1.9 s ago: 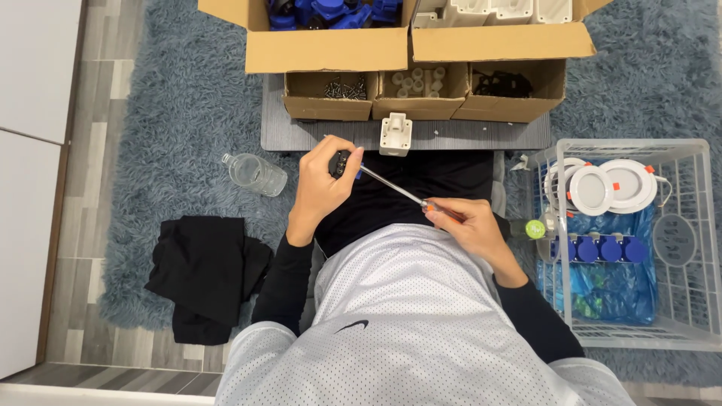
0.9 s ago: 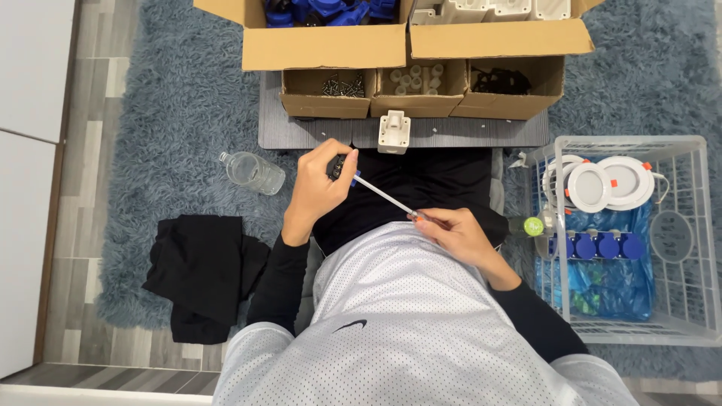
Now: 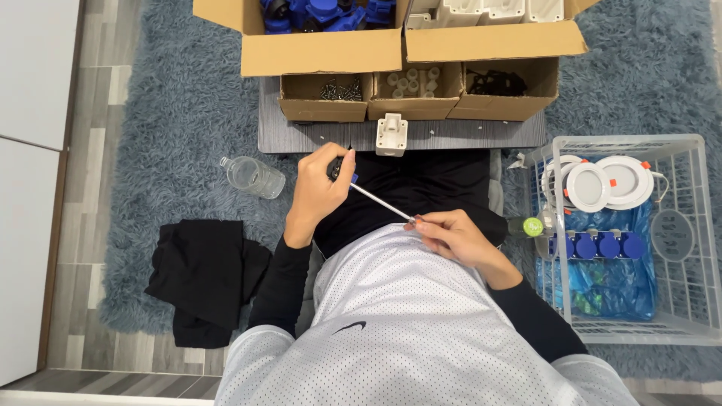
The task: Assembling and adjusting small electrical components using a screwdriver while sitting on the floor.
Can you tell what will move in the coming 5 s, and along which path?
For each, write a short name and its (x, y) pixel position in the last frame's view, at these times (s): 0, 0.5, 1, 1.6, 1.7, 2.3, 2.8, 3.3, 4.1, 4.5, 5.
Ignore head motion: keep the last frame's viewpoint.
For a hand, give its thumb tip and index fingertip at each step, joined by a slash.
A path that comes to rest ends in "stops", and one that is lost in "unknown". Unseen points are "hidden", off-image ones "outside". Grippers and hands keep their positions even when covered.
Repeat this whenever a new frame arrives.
blue and black socket with hinged lid: (340, 170) (337, 166) (330, 162) (358, 167) (374, 175) (390, 191) (391, 195) (393, 194) (393, 185) stops
orange-handled screwdriver: (414, 220) (415, 214) (422, 205) (434, 197) (472, 208) stops
left hand: (353, 152)/(353, 167) (347, 146)/(350, 163) (345, 145)/(341, 151) (376, 168)/(375, 151) (375, 161)/(388, 158) (372, 162)/(399, 194) (377, 167)/(392, 208) (376, 163)/(399, 179) (406, 198)/(404, 165) (398, 197)/(396, 158) (405, 200)/(404, 168)
right hand: (419, 224)/(410, 225) (413, 226)/(409, 211) (421, 215)/(416, 204) (422, 199)/(422, 180) (406, 202)/(411, 166) (404, 199)/(401, 175) (429, 176)/(410, 174) (384, 211)/(396, 172) (404, 190)/(404, 164) (408, 184)/(403, 167) (405, 190)/(405, 163)

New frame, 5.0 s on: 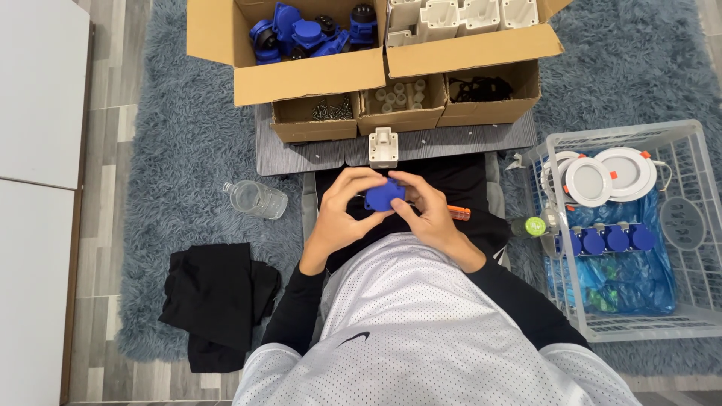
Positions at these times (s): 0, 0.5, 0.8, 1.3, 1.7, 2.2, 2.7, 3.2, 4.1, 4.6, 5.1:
left hand: (393, 210)/(387, 179) (388, 208)/(386, 174) (389, 208)/(386, 182) (385, 204)/(383, 172) (392, 210)/(385, 175) (376, 199)/(384, 178) (388, 209)/(392, 181) (386, 201)/(383, 168) (387, 199)/(384, 169) (389, 207)/(385, 168) (387, 198)/(383, 171)
right hand: (393, 201)/(391, 174) (389, 203)/(385, 196) (394, 200)/(397, 166) (387, 206)/(385, 189) (395, 199)/(391, 171) (391, 203)/(389, 187) (394, 199)/(391, 175) (382, 210)/(387, 178) (389, 202)/(388, 175) (391, 197)/(392, 171) (387, 200)/(387, 176)

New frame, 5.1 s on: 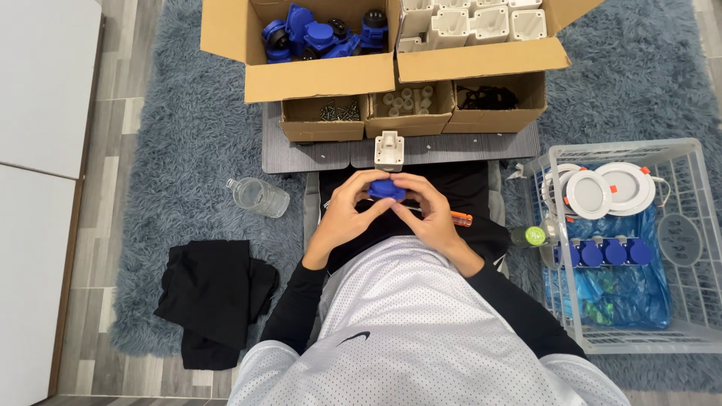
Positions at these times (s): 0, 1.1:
blue and black socket with hinged lid: (386, 191) (370, 184)
right hand: (392, 203)/(394, 179) (380, 229)/(375, 219)

